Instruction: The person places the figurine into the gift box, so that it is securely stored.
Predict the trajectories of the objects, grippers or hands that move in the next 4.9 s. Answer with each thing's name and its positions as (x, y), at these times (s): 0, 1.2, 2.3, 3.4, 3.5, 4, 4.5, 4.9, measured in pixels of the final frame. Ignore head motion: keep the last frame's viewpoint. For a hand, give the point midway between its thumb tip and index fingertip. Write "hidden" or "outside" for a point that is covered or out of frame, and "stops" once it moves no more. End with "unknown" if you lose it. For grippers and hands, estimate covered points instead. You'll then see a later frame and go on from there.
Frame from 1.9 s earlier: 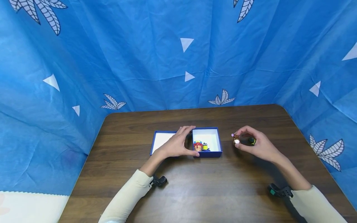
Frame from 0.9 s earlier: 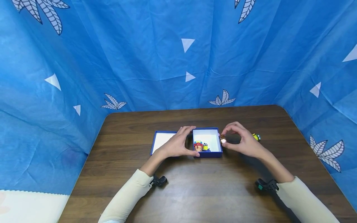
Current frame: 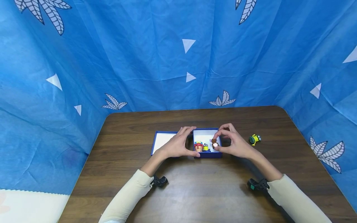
yellow minion figurine with green base: (254, 139) (254, 139) (254, 139) (256, 138) (256, 138) (255, 137) (255, 134) (247, 134)
right hand: (215, 145) (213, 148) (224, 139) (258, 139) (257, 140) (256, 140) (256, 135) (246, 134)

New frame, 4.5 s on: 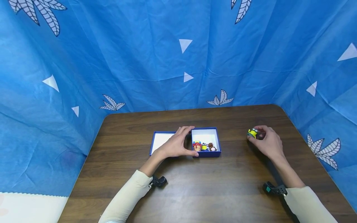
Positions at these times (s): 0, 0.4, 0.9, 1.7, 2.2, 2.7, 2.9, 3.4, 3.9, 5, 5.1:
yellow minion figurine with green base: (253, 133) (244, 133) (243, 132) (230, 130) (219, 130) (210, 132) (208, 134) (207, 135) (206, 137) stops
right hand: (254, 134) (244, 133) (243, 132) (231, 131) (219, 130) (211, 133) (208, 135) (207, 135) (206, 138) (208, 135) (206, 134)

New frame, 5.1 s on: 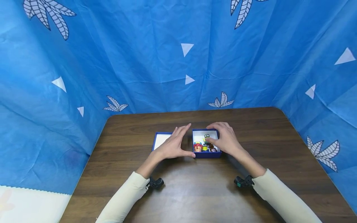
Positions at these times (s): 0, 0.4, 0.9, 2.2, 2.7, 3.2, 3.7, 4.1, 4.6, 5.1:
blue gift box lid with white lining: (166, 144) (166, 144) (166, 144) (165, 142) (168, 139) (175, 138) (187, 136) (200, 134) (207, 135) (206, 132)
left hand: (193, 140) (174, 138) (158, 145) (155, 143) (156, 140) (161, 141) (174, 137) (185, 135) (191, 134) (190, 137)
right hand: (207, 134) (191, 135) (176, 144) (175, 142) (181, 138) (188, 137) (201, 136) (214, 138) (220, 134) (220, 137)

